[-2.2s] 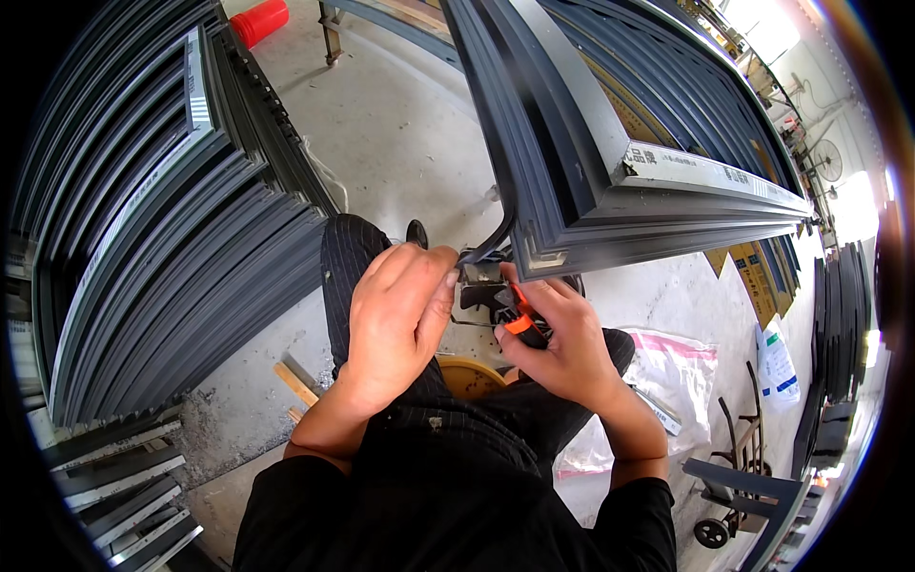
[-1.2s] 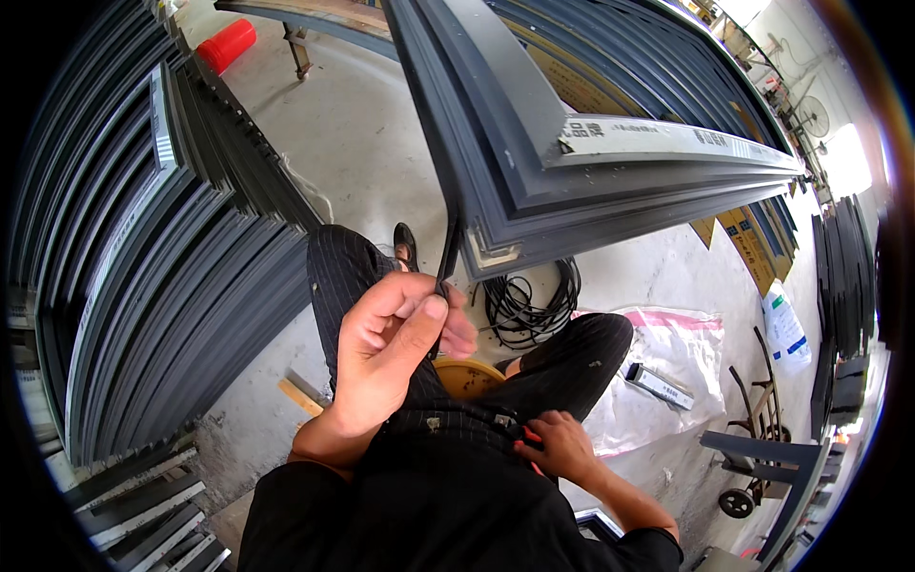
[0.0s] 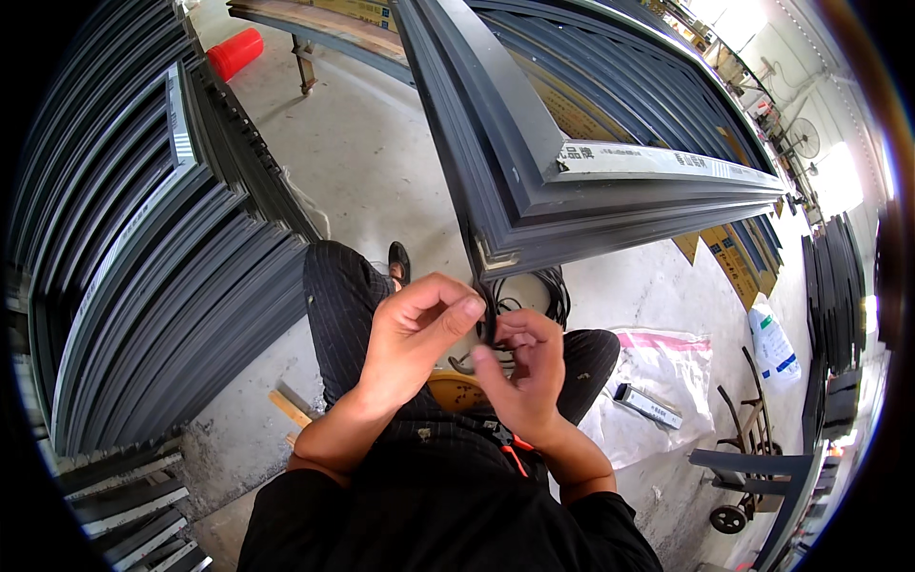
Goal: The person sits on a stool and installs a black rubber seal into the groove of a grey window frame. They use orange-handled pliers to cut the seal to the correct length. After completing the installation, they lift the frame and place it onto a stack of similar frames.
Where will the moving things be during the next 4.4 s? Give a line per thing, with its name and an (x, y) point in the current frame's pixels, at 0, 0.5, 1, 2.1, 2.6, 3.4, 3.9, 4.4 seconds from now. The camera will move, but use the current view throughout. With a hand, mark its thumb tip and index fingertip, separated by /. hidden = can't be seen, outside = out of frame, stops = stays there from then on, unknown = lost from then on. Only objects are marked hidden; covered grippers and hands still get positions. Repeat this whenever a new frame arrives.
black rubber seal: (486, 322) (496, 318) (499, 322) (519, 263) (521, 269) (524, 266) (517, 265) (533, 260)
left hand: (469, 306)/(476, 312) (467, 208)/(476, 243) (474, 216)/(474, 253) (476, 246)/(488, 293) (494, 277)/(501, 292) (495, 251)/(500, 293) (494, 254)/(507, 287) (506, 247)/(524, 285)
right hand: (471, 353)/(505, 317) (523, 347)/(510, 332) (529, 353)/(505, 343) (561, 260)/(557, 233) (558, 276)/(546, 252) (570, 275)/(552, 258) (557, 279)/(547, 266) (580, 274)/(567, 244)

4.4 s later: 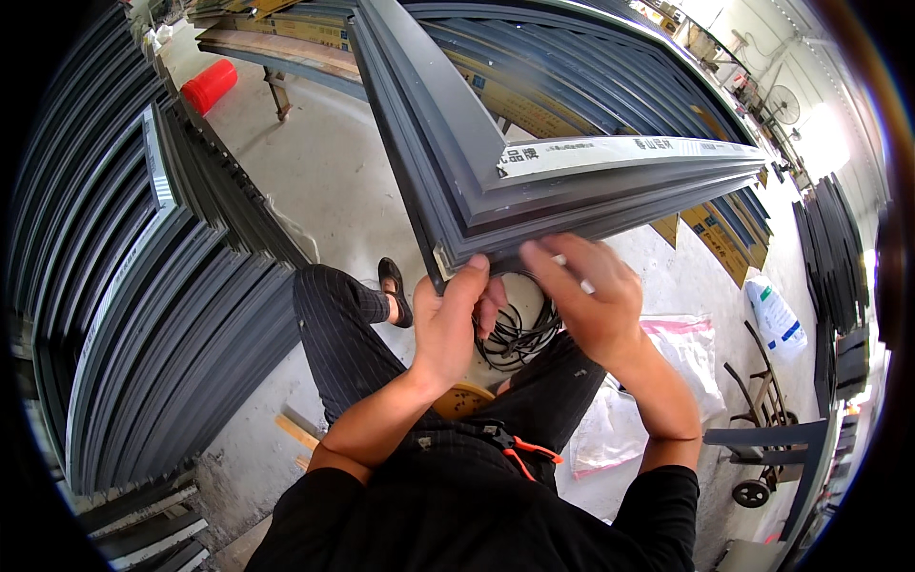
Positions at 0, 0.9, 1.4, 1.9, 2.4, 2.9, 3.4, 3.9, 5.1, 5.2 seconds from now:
grey window frame: (503, 146) (523, 126) (492, 68) (503, 74) (519, 82) (526, 90) (532, 82) (531, 82) (549, 87) (554, 86)
black rubber seal: (503, 266) (517, 156) (495, 121) (511, 120) (518, 155) (560, 190) (556, 129) (559, 132) (582, 143) (585, 140)
left hand: (473, 256)/(497, 291) (322, 204)/(345, 263) (279, 82)/(289, 106) (289, 84)/(299, 107) (296, 85)/(308, 106) (301, 86)/(309, 108) (310, 81)/(324, 107) (327, 86)/(344, 115) (401, 122)/(390, 134) (418, 120)/(412, 104)
right hand: (554, 274)/(535, 246) (664, 133)/(663, 126) (773, 262)/(777, 218) (771, 205)/(766, 196) (786, 276)/(795, 249) (831, 344)/(817, 355) (784, 209)/(777, 213) (775, 196)/(764, 210) (781, 206)/(776, 233) (783, 206)/(781, 235)

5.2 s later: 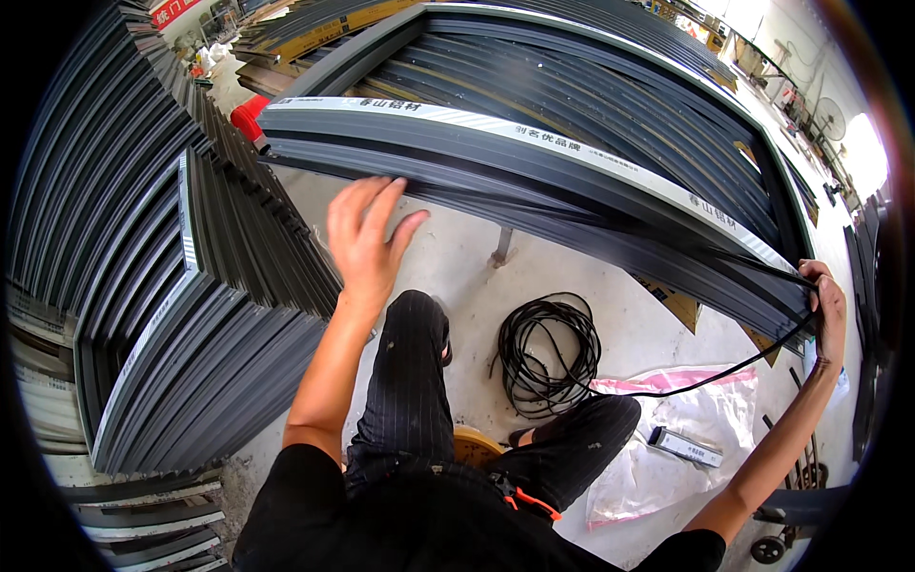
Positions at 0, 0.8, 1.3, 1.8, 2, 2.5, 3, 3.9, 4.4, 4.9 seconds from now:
grey window frame: (550, 154) (557, 156) (561, 161) (580, 170) (589, 172) (609, 180) (645, 192) (653, 198) (640, 189) (616, 174)
black rubber seal: (586, 219) (608, 233) (631, 247) (652, 251) (668, 258) (689, 265) (715, 279) (734, 301) (730, 298) (681, 312)
left hand: (407, 201)/(394, 189) (445, 210)/(438, 198) (484, 219)/(479, 206) (513, 232)/(512, 220) (544, 246)/(547, 229) (572, 251)/(580, 242) (602, 262)/(611, 256) (655, 285)/(673, 287) (539, 236)/(541, 211) (449, 147)/(445, 118)
right hand: (826, 277)/(821, 309) (825, 286)/(819, 314) (820, 284)/(816, 314) (817, 285)/(813, 315) (817, 287)/(814, 318) (812, 280)/(805, 309) (802, 289)/(806, 321) (798, 301)/(801, 324) (777, 312)/(797, 321) (712, 368)/(742, 356)

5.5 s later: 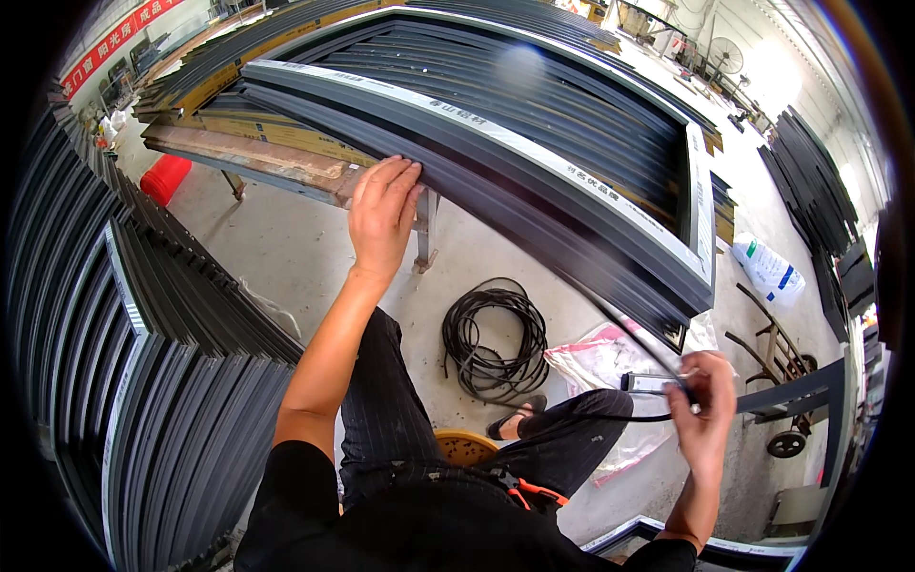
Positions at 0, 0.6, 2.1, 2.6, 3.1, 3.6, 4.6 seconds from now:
grey window frame: (508, 150) (521, 156) (529, 169) (526, 165) (539, 167) (551, 176) (565, 184)
black rubber seal: (586, 296) (574, 311) (584, 280) (590, 295) (616, 310) (651, 333) (668, 336)
left hand: (416, 185)/(417, 168) (432, 193)/(428, 178) (428, 194)/(430, 175) (452, 212)/(455, 192) (497, 234)/(497, 220) (542, 264)/(543, 241) (555, 276)/(560, 264)
right hand: (675, 388)/(690, 364) (729, 441)/(714, 434) (743, 360)/(725, 383) (739, 377)/(718, 404) (729, 374)/(711, 393) (726, 370)/(709, 395) (727, 364)/(711, 377)

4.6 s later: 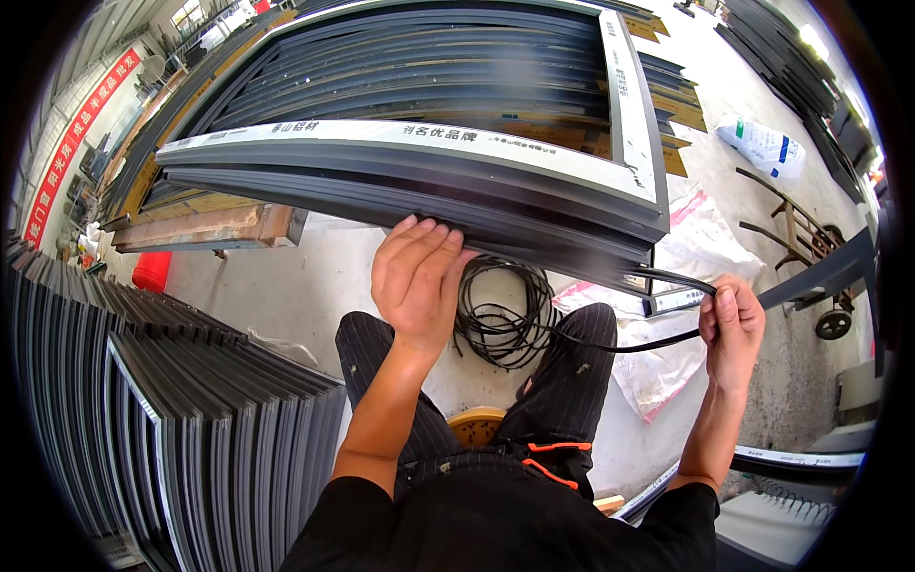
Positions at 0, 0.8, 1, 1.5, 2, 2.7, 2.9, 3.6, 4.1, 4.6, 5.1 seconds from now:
grey window frame: (436, 143) (448, 141) (452, 141) (431, 143) (417, 138) (383, 213) (380, 228) (334, 291) (338, 300) (340, 286) (367, 313)
black rubber seal: (636, 272) (634, 281) (638, 283) (648, 285) (628, 277) (628, 277) (628, 277) (454, 382) (410, 371) (416, 367) (426, 354)
left hand: (469, 246)/(459, 235) (552, 269)/(554, 255) (555, 272)/(562, 260) (587, 285)/(600, 280) (304, 212)/(292, 196) (348, 288)/(374, 261) (302, 233)/(333, 219) (380, 433)/(393, 426) (370, 437)/(389, 429) (377, 425)/(386, 434) (365, 407)/(365, 412)
right hand: (725, 286)/(709, 305) (706, 295)/(687, 321) (704, 298)/(690, 322) (708, 294)/(694, 319) (727, 235)/(720, 232) (520, 320)/(591, 336) (383, 286)/(468, 305) (324, 270)/(402, 289) (330, 276)/(405, 297) (350, 274)/(401, 285) (535, 465)/(533, 442)

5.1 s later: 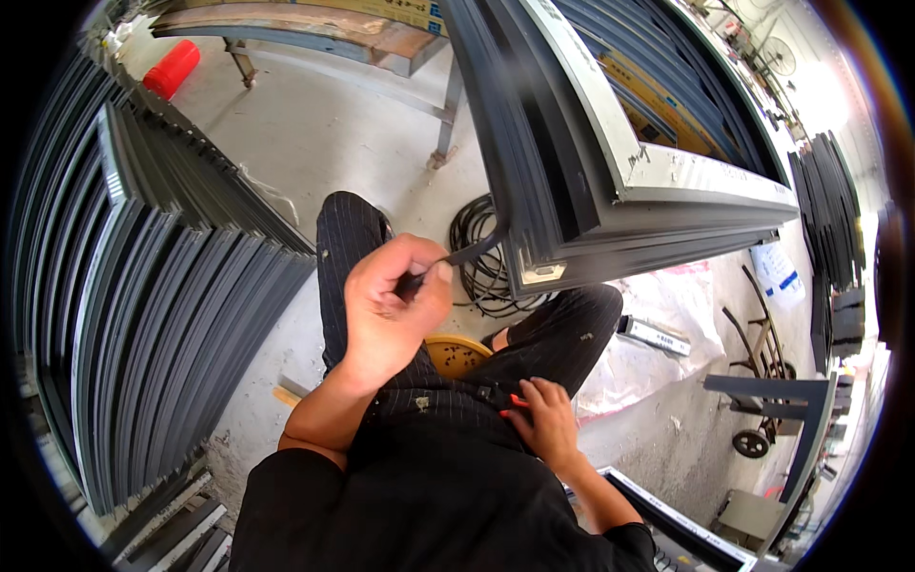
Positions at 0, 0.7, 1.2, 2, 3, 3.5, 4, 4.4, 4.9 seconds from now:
black rubber seal: (475, 250) (495, 255) (483, 246) (473, 241) (499, 330) (499, 327) (504, 320) (505, 318) (541, 293)
orange-handled pliers: (515, 403) (551, 356) (491, 308) (486, 304) (514, 398) (530, 454) stops
left hand: (444, 266)/(443, 272) (456, 281)/(454, 282) (434, 276)/(436, 267) (430, 266)/(433, 260) (516, 304)/(500, 291) (502, 210)/(491, 249) (511, 227)/(505, 268) (513, 249)/(515, 273) (501, 230)/(505, 269)
right hand: (516, 412)/(526, 387) (565, 360)/(523, 338) (482, 335)/(488, 278) (494, 324)/(495, 272) (464, 391)/(511, 355) (520, 394)/(500, 380) (519, 384)/(498, 371) (511, 378)/(498, 363) (589, 341)/(597, 320)

